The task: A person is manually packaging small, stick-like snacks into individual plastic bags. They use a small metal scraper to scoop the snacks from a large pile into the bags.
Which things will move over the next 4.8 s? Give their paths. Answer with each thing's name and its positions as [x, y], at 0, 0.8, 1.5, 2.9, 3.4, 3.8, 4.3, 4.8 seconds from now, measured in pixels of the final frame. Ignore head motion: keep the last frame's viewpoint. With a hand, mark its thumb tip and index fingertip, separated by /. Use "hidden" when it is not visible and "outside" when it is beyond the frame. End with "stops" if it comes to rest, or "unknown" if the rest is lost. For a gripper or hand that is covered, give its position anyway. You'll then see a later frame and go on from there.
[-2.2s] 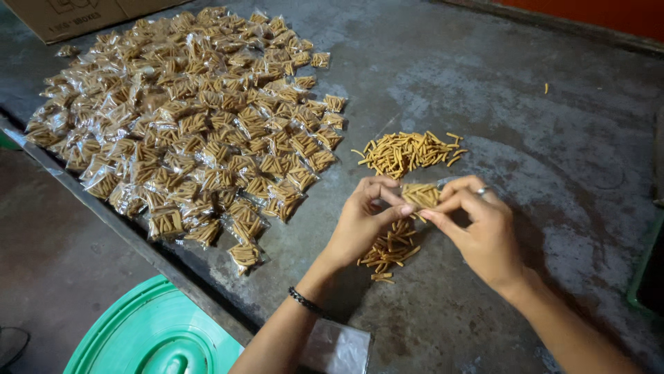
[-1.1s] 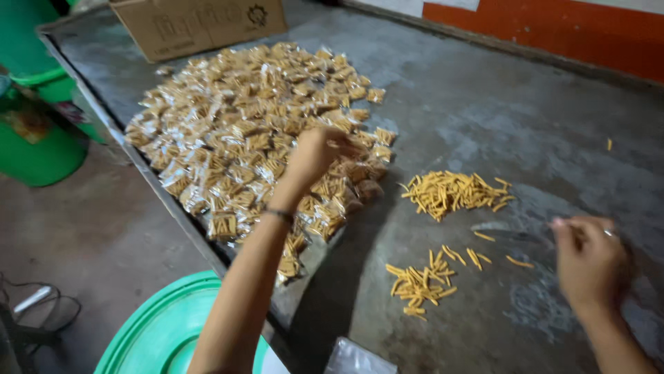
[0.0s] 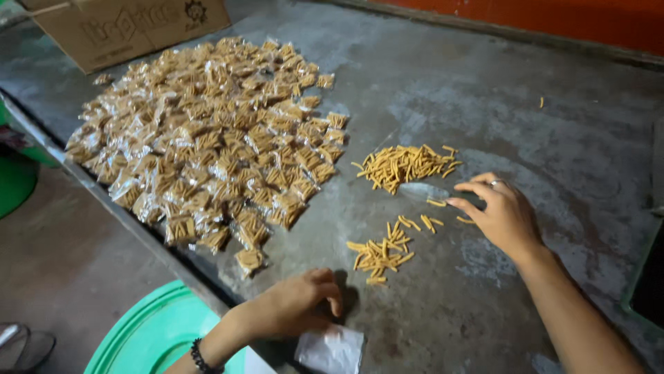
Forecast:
small metal scraper: [427, 192] [475, 196] hidden [411, 205] [408, 214] [429, 191] [422, 201] [422, 201]
small clear plastic snack bag: [330, 348] [329, 343] [383, 230] [379, 219] [389, 237] [392, 238] [390, 254] [389, 252]
portion of yellow snack sticks: [381, 253] [381, 253] hidden [411, 200] [401, 214] [393, 232] [389, 249] [387, 250]
left hand: [334, 331]/[339, 316] [335, 317]/[335, 319] [376, 225]/[377, 232] [379, 218]/[378, 223] [393, 241]/[398, 227] [390, 244]/[397, 229] [395, 257]/[398, 235] [399, 257]/[402, 252]
right hand: [453, 202]/[458, 189] [490, 210]/[484, 210] [414, 251]/[407, 253] [435, 204]/[430, 204] [422, 218]/[410, 216] [455, 185]/[447, 188] [394, 237]/[390, 232] [396, 236]/[391, 230]

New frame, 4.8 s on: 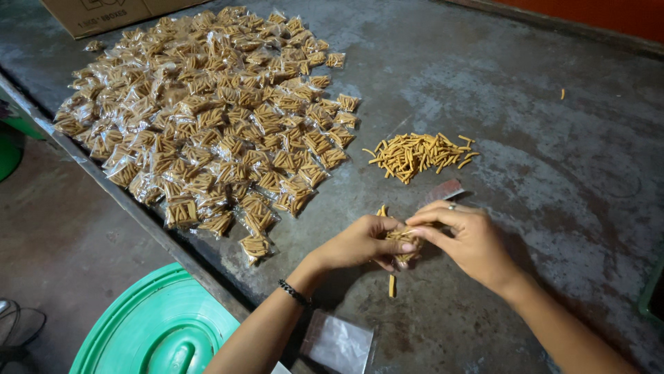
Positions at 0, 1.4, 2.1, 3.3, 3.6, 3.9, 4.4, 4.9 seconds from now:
small clear plastic snack bag: [406, 245] [410, 241] [417, 245] [405, 241] [404, 242] [404, 243] [401, 233] [401, 231]
left hand: [414, 250]/[416, 245] [417, 258]/[416, 252] [420, 259]/[427, 250] [409, 252]/[413, 217] [405, 250]/[411, 215] [407, 252]/[416, 214] [401, 243]/[412, 210] [412, 246]/[410, 228]
right hand: [414, 229]/[409, 222] [417, 224]/[411, 222] [420, 229]/[421, 234] [432, 220]/[423, 219] [409, 227]/[409, 223] [407, 230]/[404, 226] [416, 224]/[417, 222] [415, 226]/[416, 225]

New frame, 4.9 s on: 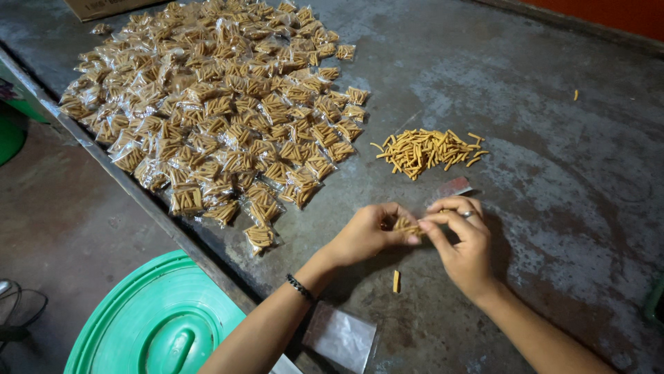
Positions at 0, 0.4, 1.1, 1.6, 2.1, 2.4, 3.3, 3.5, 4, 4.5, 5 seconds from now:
small metal scraper: [450, 189] [450, 189] [450, 189] [450, 189] [450, 189] [450, 189] [450, 189] [450, 189] [519, 143] [421, 208] [451, 220]
small clear plastic snack bag: [408, 228] [416, 225] [419, 229] [426, 206] [432, 224] [358, 141] hidden hidden hidden hidden hidden
small clear plastic snack bag: hidden hidden hidden hidden hidden [339, 330] [339, 330] [348, 327] [341, 288] [356, 216] [430, 217]
portion of yellow snack sticks: [408, 228] [416, 227] [419, 233] [426, 206] [432, 226] [358, 141] hidden hidden hidden hidden hidden
left hand: [418, 243]/[417, 225] [417, 233]/[416, 220] [417, 222]/[414, 216] [428, 217]/[415, 214] [425, 236]/[433, 216] [355, 148]/[360, 147] [340, 323]/[343, 294] [341, 304]/[341, 311] [343, 288]/[337, 291] [356, 222]/[355, 224] [426, 200]/[425, 204]
right hand: [423, 222]/[424, 222] [425, 220]/[424, 219] [430, 215]/[424, 220] [433, 218]/[441, 230] [440, 210]/[447, 222] [438, 208]/[436, 221] [472, 191]/[467, 205] [492, 200]/[477, 173] [532, 158]/[530, 157] [442, 214]/[434, 209] [463, 228]/[456, 227]

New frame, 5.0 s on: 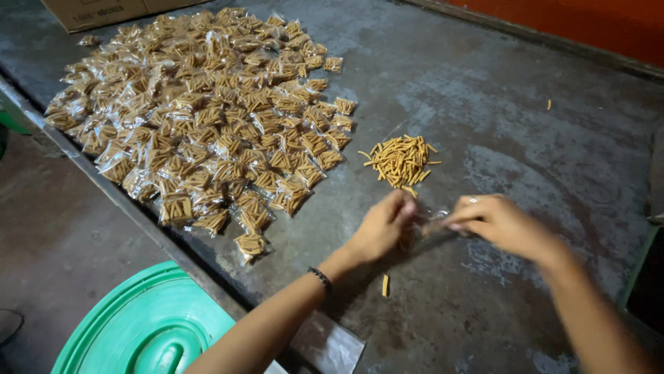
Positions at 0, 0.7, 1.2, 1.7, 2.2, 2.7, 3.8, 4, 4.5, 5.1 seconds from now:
small metal scraper: [438, 222] [433, 196] [437, 189] [420, 205] [430, 196] [421, 214] [438, 182] [422, 192] stops
small clear plastic snack bag: [418, 220] [395, 217] [396, 205] [405, 212] [396, 204] [407, 225] [405, 218] [407, 223] [413, 236] [434, 237]
portion of yellow snack sticks: [411, 235] [433, 191] [438, 185] [420, 201] [434, 192] [422, 204] [406, 214] [407, 220] [413, 236] [432, 241]
left hand: [414, 204]/[414, 208] [389, 203]/[392, 207] [391, 203]/[391, 214] [403, 215]/[398, 209] [391, 203]/[388, 204] [401, 234]/[410, 207] [411, 222]/[417, 207] [414, 235]/[420, 201] [420, 249]/[420, 237] [419, 236]/[432, 217]
right hand: [450, 230]/[444, 229] [452, 197]/[450, 193] [460, 192]/[458, 189] [435, 208]/[431, 209] [451, 199]/[447, 198] [443, 207]/[433, 206] [455, 201]/[452, 198] [436, 204]/[429, 205] [416, 216]/[412, 214] [429, 222]/[427, 225]

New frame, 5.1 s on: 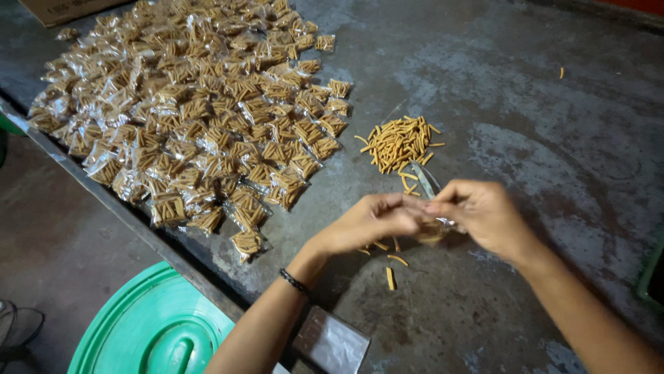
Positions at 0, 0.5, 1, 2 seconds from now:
small clear plastic snack bag: [434, 226] [412, 209] [415, 189] [420, 207]
portion of yellow snack sticks: [433, 231] [412, 214] [416, 189] [420, 207]
left hand: [417, 227]/[432, 204] [409, 201]/[404, 197] [421, 215]/[411, 163] [414, 207]/[421, 194]
right hand: [428, 210]/[427, 213] [423, 202]/[421, 202] [421, 203]/[427, 202] [427, 200]/[415, 197]

